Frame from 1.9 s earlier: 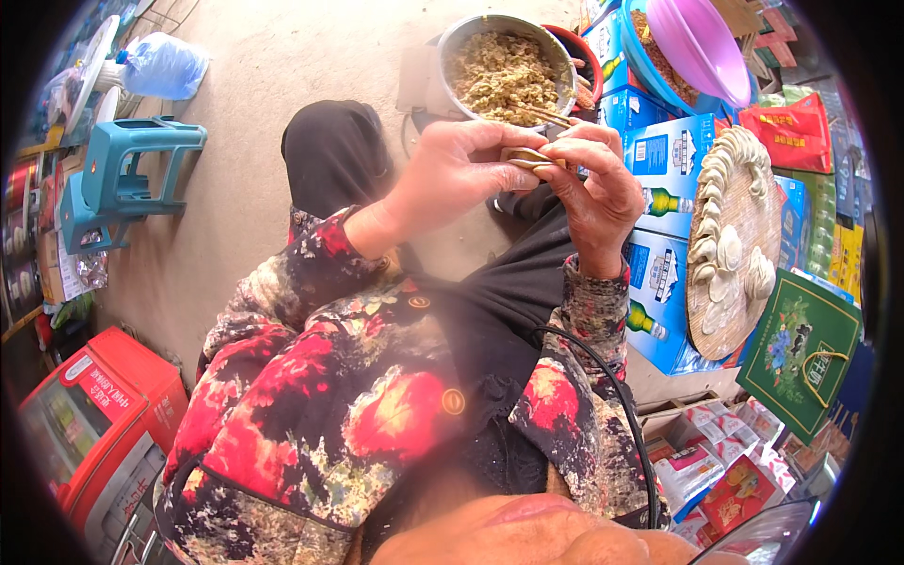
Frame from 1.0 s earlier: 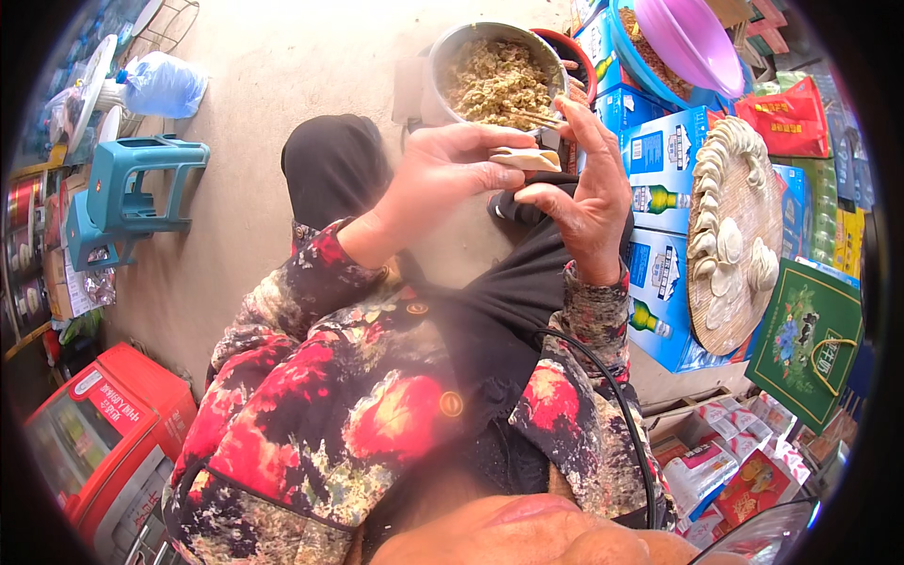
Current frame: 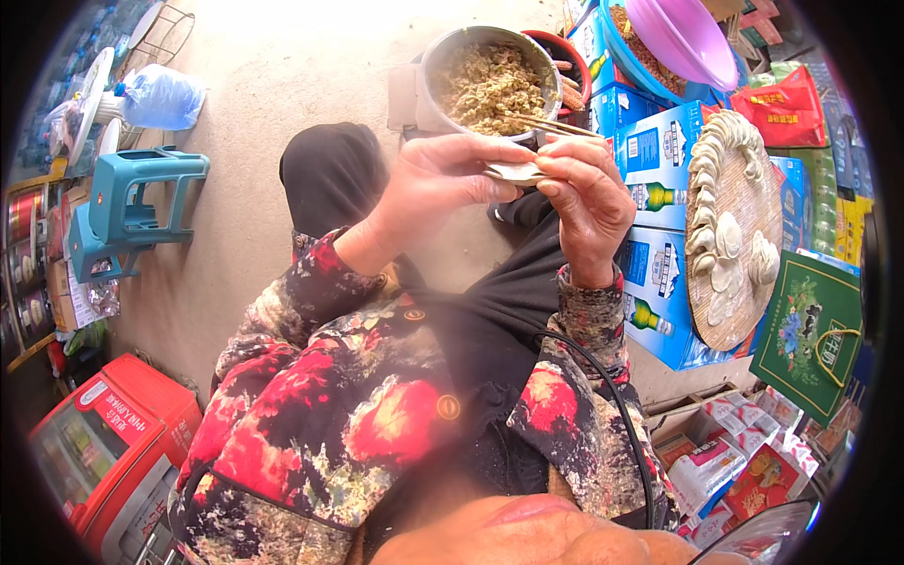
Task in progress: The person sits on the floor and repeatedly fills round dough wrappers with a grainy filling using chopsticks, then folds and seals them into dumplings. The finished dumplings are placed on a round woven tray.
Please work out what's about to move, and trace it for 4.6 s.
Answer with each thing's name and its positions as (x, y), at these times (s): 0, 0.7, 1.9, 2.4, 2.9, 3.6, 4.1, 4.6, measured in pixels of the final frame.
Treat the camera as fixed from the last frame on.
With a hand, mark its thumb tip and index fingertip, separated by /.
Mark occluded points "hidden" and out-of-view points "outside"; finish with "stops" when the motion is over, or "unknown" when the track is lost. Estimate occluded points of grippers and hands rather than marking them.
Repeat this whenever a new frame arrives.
white dough dumpling: (516, 174) (516, 171) (516, 173) (517, 158) (517, 150) (522, 158) (518, 167) (531, 175)
left hand: (500, 188)/(520, 156) (508, 185)/(521, 154) (515, 183)/(519, 158) (488, 142)/(495, 139) (480, 131)/(492, 131) (488, 138)/(498, 135) (501, 149)/(505, 142) (499, 153)/(506, 153)
right hand: (542, 177)/(545, 156) (541, 171)/(546, 160) (518, 172)/(523, 149) (512, 175)/(509, 146) (516, 165)/(508, 145) (510, 168)/(507, 144) (506, 173)/(509, 147) (504, 174)/(504, 152)

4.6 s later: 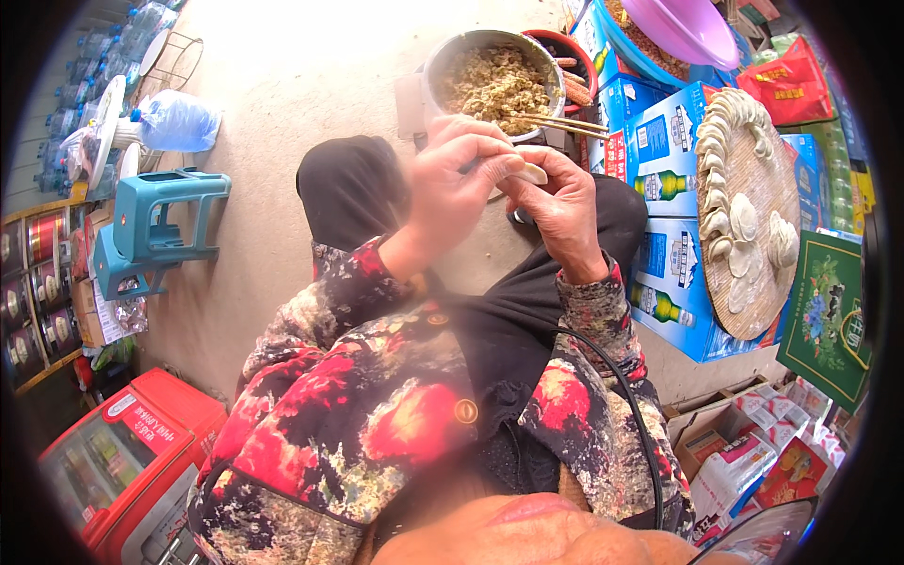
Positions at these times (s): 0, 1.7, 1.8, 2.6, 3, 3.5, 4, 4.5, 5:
white dough dumpling: (528, 174) hidden hidden (744, 112) (738, 115) (757, 125) stops
left hand: (498, 155)/(505, 154) (524, 153)/(531, 131) (526, 149)/(535, 129) (745, 108)/(750, 115) (740, 106)/(743, 114) (746, 207)/(748, 197) (747, 197)/(753, 205) (753, 199)/(758, 198) (752, 217)/(755, 204)
right hand: (505, 175)/(503, 153) (540, 149)/(536, 138) (541, 149)/(538, 135) (486, 149)/(491, 132) (476, 151)/(480, 135) stops

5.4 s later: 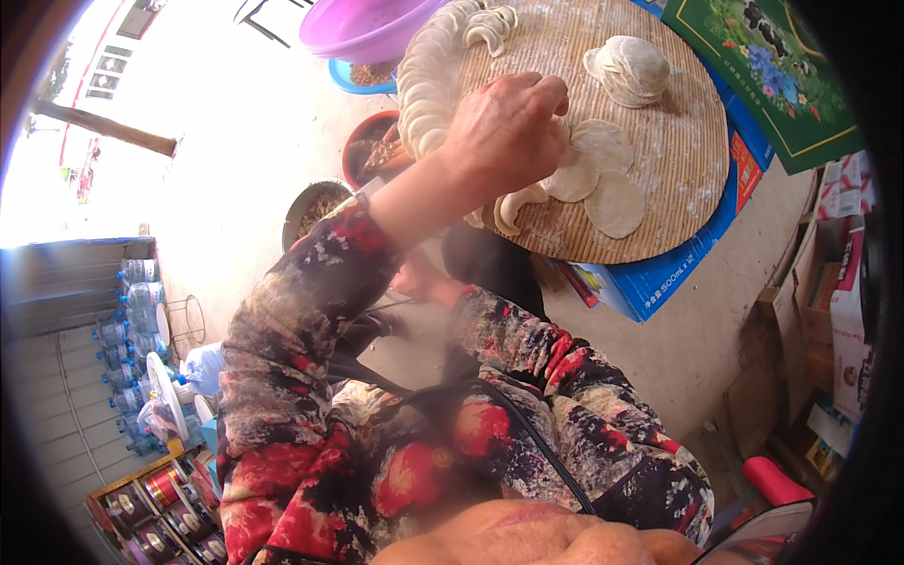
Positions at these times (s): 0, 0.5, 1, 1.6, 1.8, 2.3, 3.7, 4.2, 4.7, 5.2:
dough wrapper dumpling: (557, 136) (529, 119) (505, 115) (277, 219) (271, 282) (292, 313) (307, 323) (312, 318) (318, 315) (319, 313)
pair of wooden chopsticks: (392, 219) (392, 219) (392, 219) (392, 219) (392, 219) (370, 226) (355, 241) (373, 234) (373, 234) (383, 226)
left hand: (558, 125)/(551, 112) (510, 103)/(531, 93) (478, 110)/(500, 90) (264, 196)/(274, 187) (256, 289)/(265, 267) (289, 323)/(290, 313) (301, 328)/(304, 317) (305, 324)/(310, 312) (310, 321)/(315, 310) (310, 318)/(316, 304)
right hand: (371, 271)/(369, 253) (375, 275)/(375, 257) (377, 273)/(378, 255) (394, 255)/(396, 233) (401, 239)/(407, 204) (356, 230)/(357, 225) (352, 236)/(353, 231) (370, 221)/(372, 220) (374, 227)/(375, 225) (392, 203)/(392, 204)

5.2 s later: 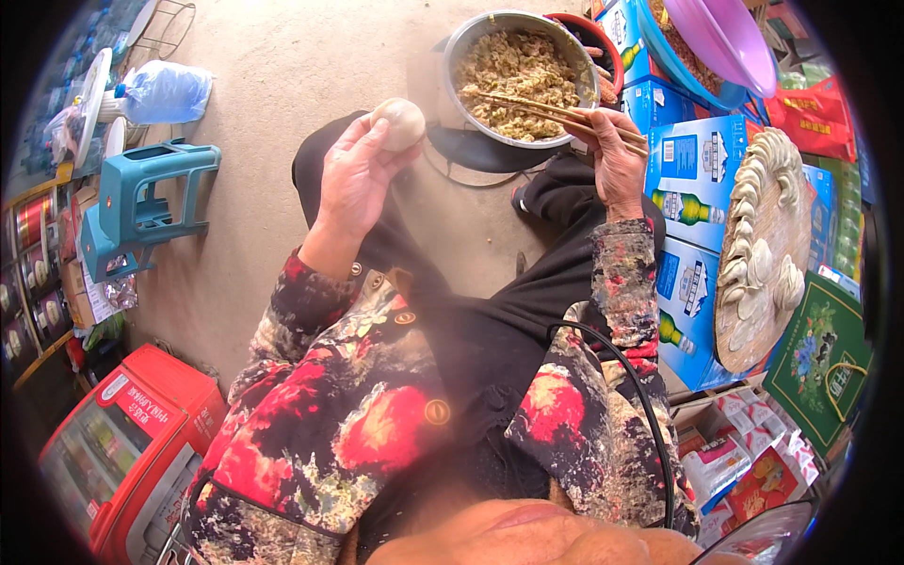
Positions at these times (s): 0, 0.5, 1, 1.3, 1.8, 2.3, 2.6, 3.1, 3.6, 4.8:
dough wrapper dumpling: (398, 124) (470, 110) (472, 103) (481, 104) (482, 110) (484, 107) (482, 123) (505, 141) (505, 158) (519, 168)
pair of wooden chopsticks: (562, 117) (585, 131) (595, 137) (598, 136) (596, 136) (603, 140) (574, 134) (532, 145) stops
left hand: (381, 121)/(397, 109) (446, 98)/(473, 87) (464, 98)/(482, 85) (479, 105)/(493, 84) (464, 95)/(494, 84) (477, 106)/(495, 90) (490, 118)/(502, 102) (490, 127)/(525, 118) (509, 155)/(532, 141) (519, 185)/(535, 155)
right hand: (597, 115)/(588, 111) (648, 159)/(648, 149) (667, 186)/(666, 165) (689, 174)/(668, 153) (691, 169)/(662, 150) (654, 138)/(637, 133) (586, 124)/(578, 124) (536, 170)/(538, 146) (526, 182)/(520, 171) (545, 175)/(543, 161)

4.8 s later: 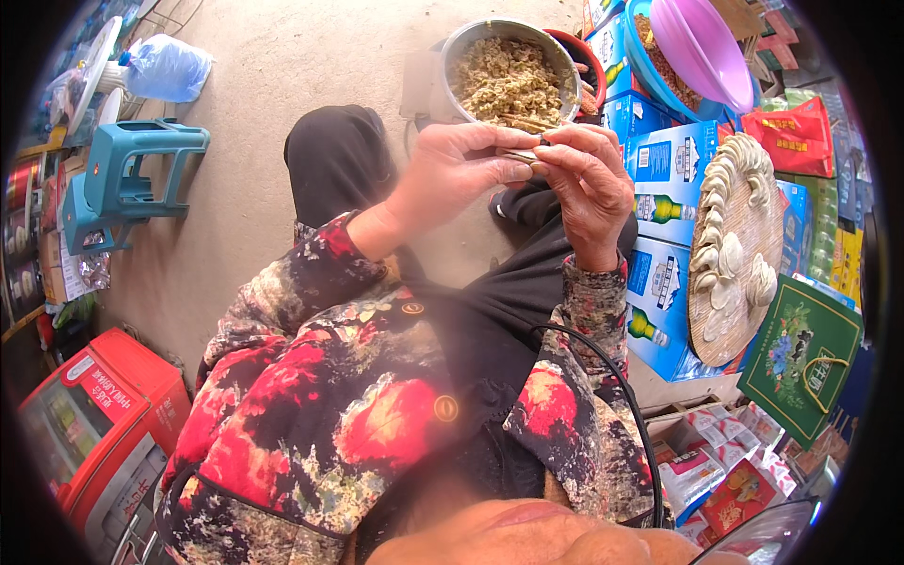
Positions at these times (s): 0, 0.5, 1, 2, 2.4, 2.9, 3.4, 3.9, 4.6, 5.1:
left hand: (519, 169)/(535, 144) (512, 159)/(528, 132) (510, 165)/(530, 134) (517, 173)/(530, 143) (517, 168)/(529, 145) (518, 168)/(532, 151) (518, 173)/(529, 156) (500, 136)/(510, 133) stops
right hand: (542, 162)/(544, 148) (535, 165)/(550, 126) (554, 163)/(556, 155) (546, 162)/(552, 151) (537, 164)/(540, 154) (538, 162)/(540, 153) (522, 163)/(530, 143) (514, 168)/(513, 139) (521, 167)/(519, 144) (518, 171)/(517, 151)

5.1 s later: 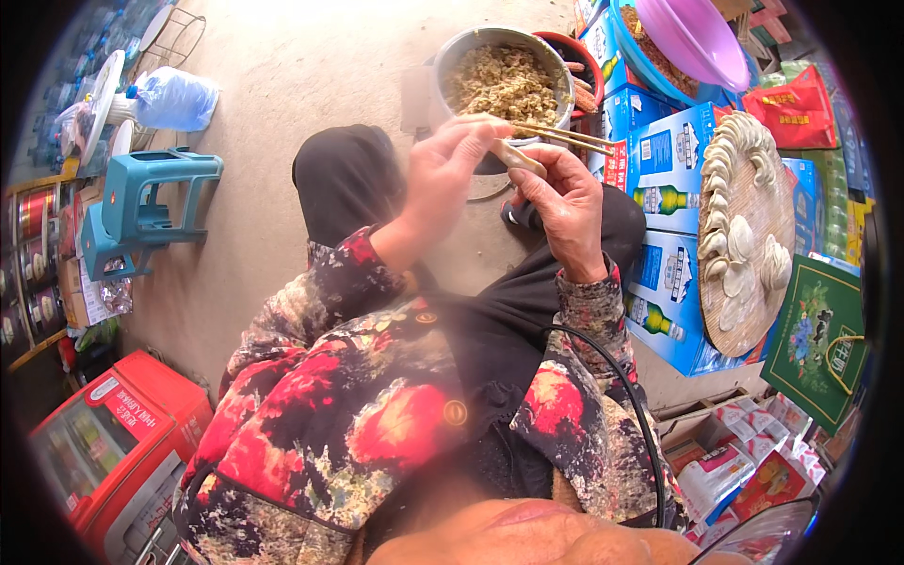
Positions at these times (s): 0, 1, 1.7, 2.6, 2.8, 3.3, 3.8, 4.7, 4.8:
dough wrapper dumpling: (518, 158) (526, 165) hidden (592, 128) (652, 134) (744, 155) stops
round dough wrapper: (740, 239) (740, 239) (740, 239) (740, 239) (740, 239) (740, 239) (740, 239) (628, 41) (559, 13)
left hand: (498, 141)/(504, 140) (511, 160)/(512, 155) (508, 164)/(516, 156) (574, 115)/(597, 109) (713, 131)/(735, 137) (739, 148)/(741, 152) (743, 212)/(746, 214) outside/(651, 7) outside
right hand: (516, 175)/(514, 155) (508, 172)/(509, 151) (501, 178)/(501, 158) (548, 174)/(555, 150) (533, 182)/(539, 165) (511, 169)/(513, 154) (503, 165)/(505, 149) (501, 156)/(507, 142) (508, 154)/(521, 137)

